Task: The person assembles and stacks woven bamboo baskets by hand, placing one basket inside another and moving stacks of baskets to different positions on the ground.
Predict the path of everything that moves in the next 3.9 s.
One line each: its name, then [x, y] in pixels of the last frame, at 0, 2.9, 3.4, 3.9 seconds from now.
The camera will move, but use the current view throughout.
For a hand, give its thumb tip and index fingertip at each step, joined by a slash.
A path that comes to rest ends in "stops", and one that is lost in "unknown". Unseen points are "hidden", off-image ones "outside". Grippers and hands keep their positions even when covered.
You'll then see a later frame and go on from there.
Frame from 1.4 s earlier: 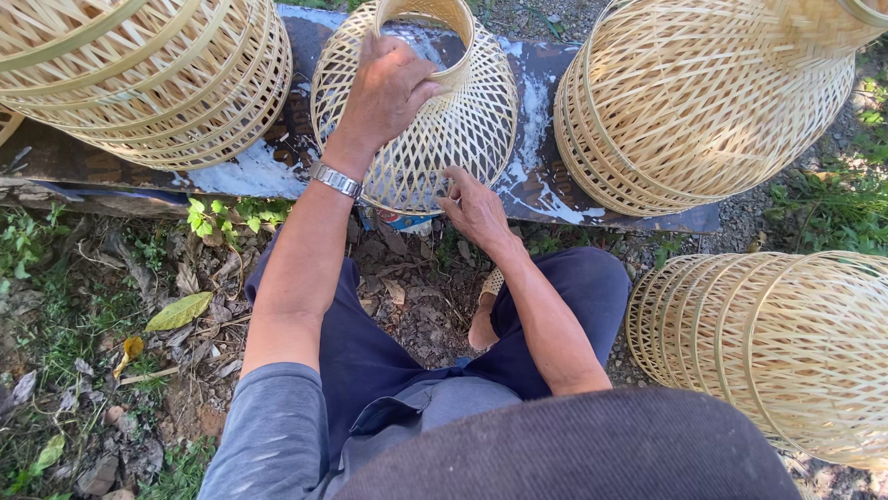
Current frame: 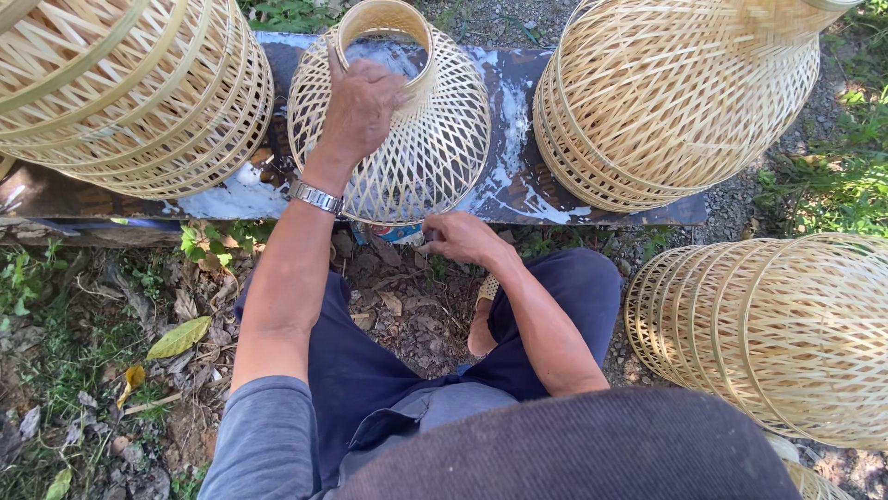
left hand: [402, 96]/[406, 86] [386, 80]/[374, 76] [404, 107]/[398, 93] [408, 115]/[401, 100]

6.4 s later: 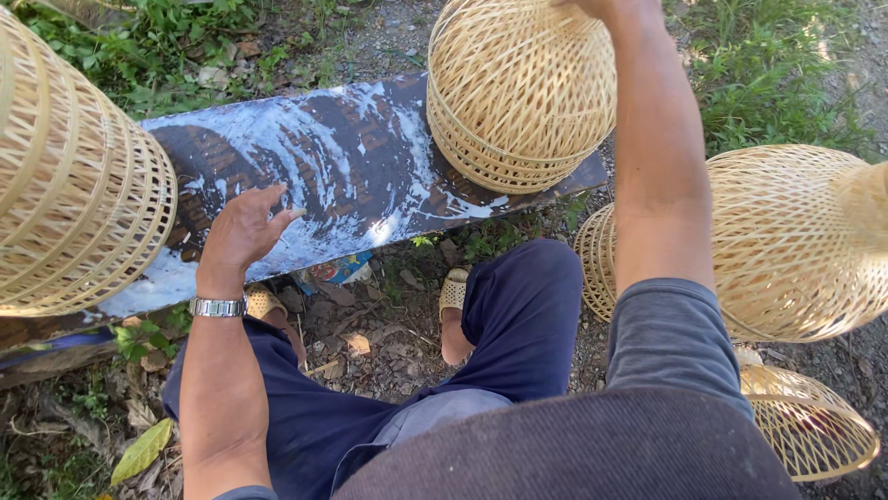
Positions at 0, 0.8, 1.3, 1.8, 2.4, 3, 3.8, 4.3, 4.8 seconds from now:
woven bamboo basket with narrow neck: hidden hidden [327, 154] [312, 161] [311, 163] [318, 164] [297, 170] [300, 173] [285, 172]
left hand: [299, 214]/[281, 188] [254, 187]/[225, 156] [262, 179]/[222, 140] [311, 165]/[280, 116] [296, 147]/[290, 137] [303, 164]/[300, 150] [284, 168]/[274, 159] [279, 180]/[278, 154] [267, 168]/[254, 151]

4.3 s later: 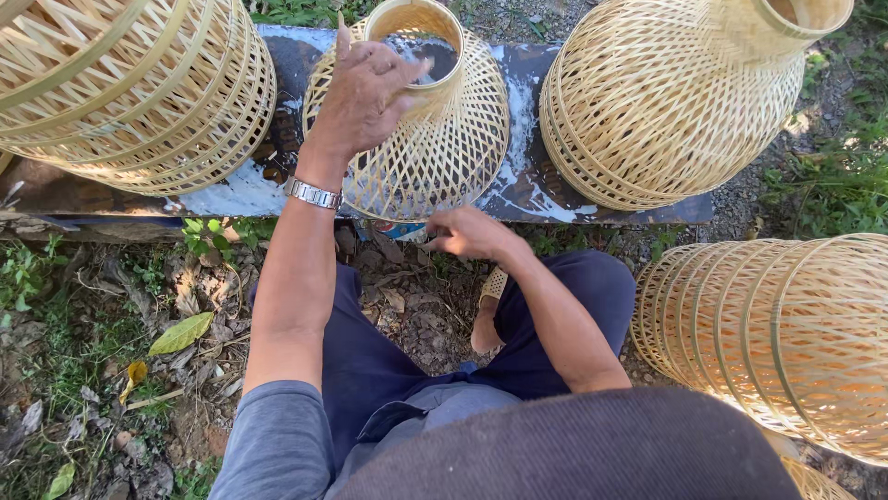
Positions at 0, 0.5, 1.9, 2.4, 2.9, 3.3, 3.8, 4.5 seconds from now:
woven bamboo basket with narrow neck: [408, 111] [394, 105] stops
left hand: [411, 100]/[420, 75] [405, 85]/[401, 65] [402, 80]/[396, 71] [391, 76]/[386, 62] [391, 93]/[393, 66] [393, 83]/[388, 78] stops
right hand: [434, 242]/[432, 225] [451, 208]/[449, 179] [431, 201]/[432, 174] [443, 197]/[445, 174] [441, 224]/[449, 210] [438, 210]/[437, 187] [431, 205]/[431, 176] [433, 202]/[433, 180]

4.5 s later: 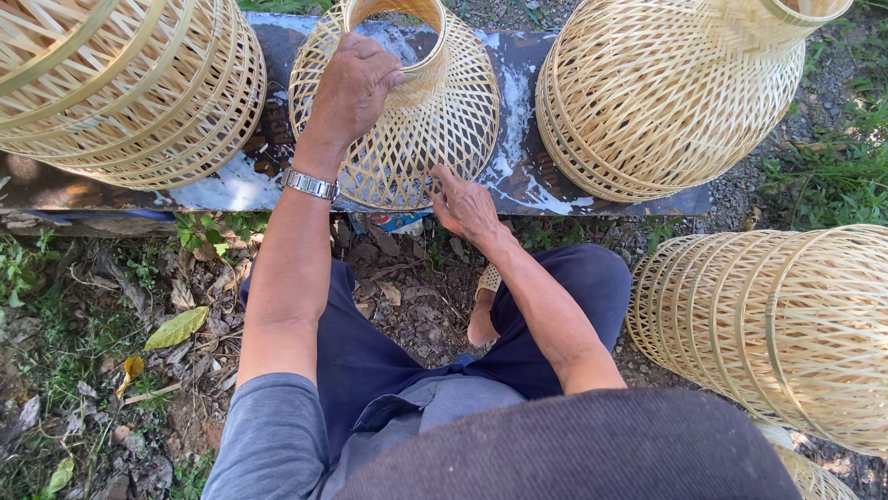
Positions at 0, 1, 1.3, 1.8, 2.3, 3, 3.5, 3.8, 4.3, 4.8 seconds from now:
woven bamboo basket with narrow neck: [395, 101] [393, 104] [393, 104] [396, 101] [391, 107] [379, 102] [377, 102] [376, 103] [373, 100] [382, 105]
left hand: [401, 77]/[396, 71] [406, 78]/[406, 67] [409, 78]/[405, 71] [408, 77]/[416, 57] [411, 81]/[409, 70] [382, 71]/[380, 59] [382, 69]/[382, 58] [381, 71]/[381, 61] [377, 66]/[388, 52] [379, 79]/[385, 63]
right hand: [437, 197]/[437, 175] [442, 198]/[444, 171] [440, 197]/[444, 173] [440, 195]/[445, 176] [463, 193]/[468, 176] [416, 203]/[410, 177] [411, 205]/[403, 176] [411, 203]/[404, 176] [418, 197]/[421, 181] [428, 211]/[431, 194]

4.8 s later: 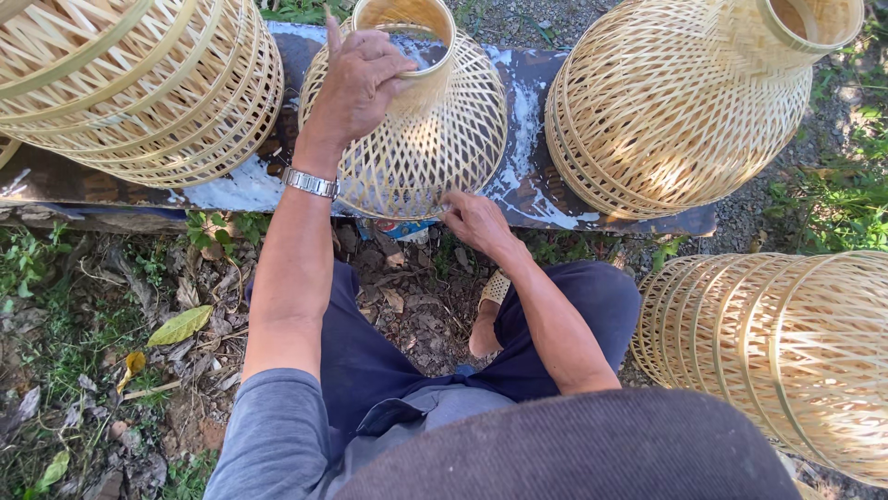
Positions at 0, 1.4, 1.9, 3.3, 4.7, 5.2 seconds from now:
woven bamboo basket with narrow neck: [404, 111] [396, 107] [398, 109] [396, 113] [402, 107] [448, 101]
left hand: [404, 86]/[411, 70] [409, 90]/[414, 69] [413, 84]/[417, 73] [399, 84]/[411, 73] [416, 75]/[416, 61] [380, 40]/[379, 29]
right hand: [441, 217]/[444, 200] [431, 217]/[433, 196] [437, 202]/[440, 179] [425, 216]/[428, 197] [420, 212]/[420, 187] [536, 165]/[540, 157]

